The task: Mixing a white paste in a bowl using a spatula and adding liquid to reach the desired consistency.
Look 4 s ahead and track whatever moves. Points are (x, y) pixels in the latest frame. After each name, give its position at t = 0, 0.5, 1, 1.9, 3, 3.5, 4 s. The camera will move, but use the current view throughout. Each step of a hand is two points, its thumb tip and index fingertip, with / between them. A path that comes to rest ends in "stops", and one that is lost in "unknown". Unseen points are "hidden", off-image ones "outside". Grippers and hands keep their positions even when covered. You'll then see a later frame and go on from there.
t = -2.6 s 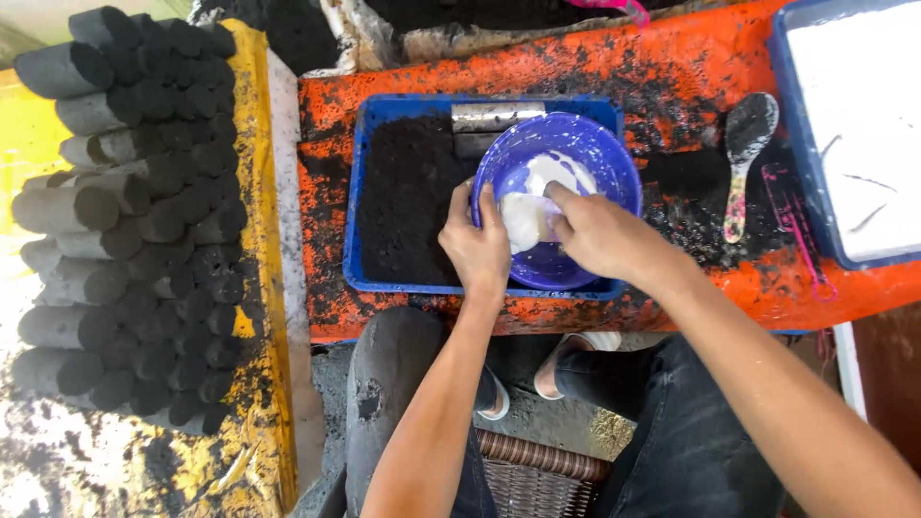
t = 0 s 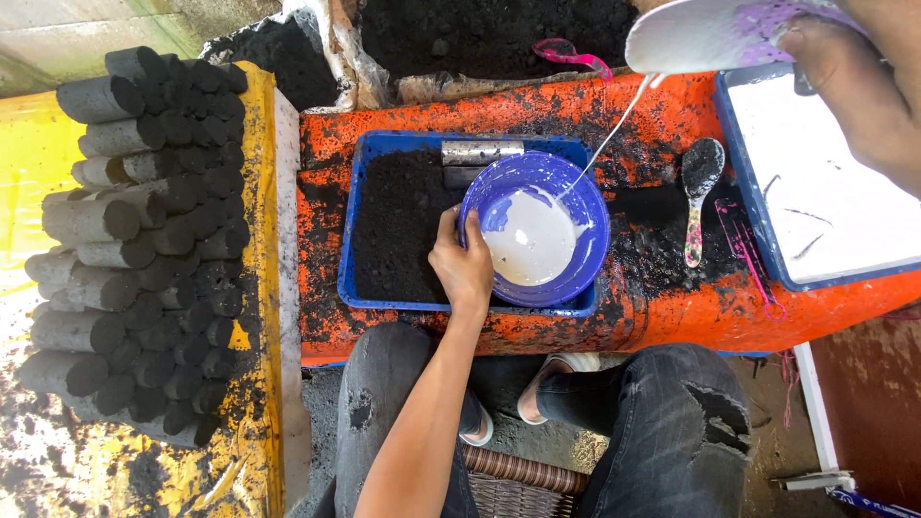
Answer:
light purple plastic spatula: (770, 35) (768, 35) (765, 35) (604, 236) (522, 236) (562, 228) (602, 238)

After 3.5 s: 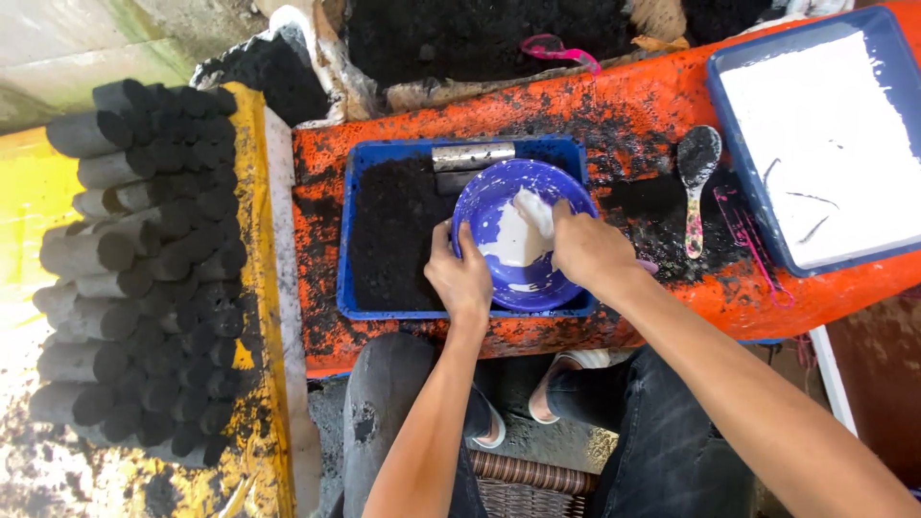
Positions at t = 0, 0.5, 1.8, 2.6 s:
light purple plastic spatula: (554, 227) (595, 235) stops
right hand: (561, 246)/(558, 220) (764, 144)/(751, 147) (767, 167)/(765, 153) (554, 212)/(542, 199)

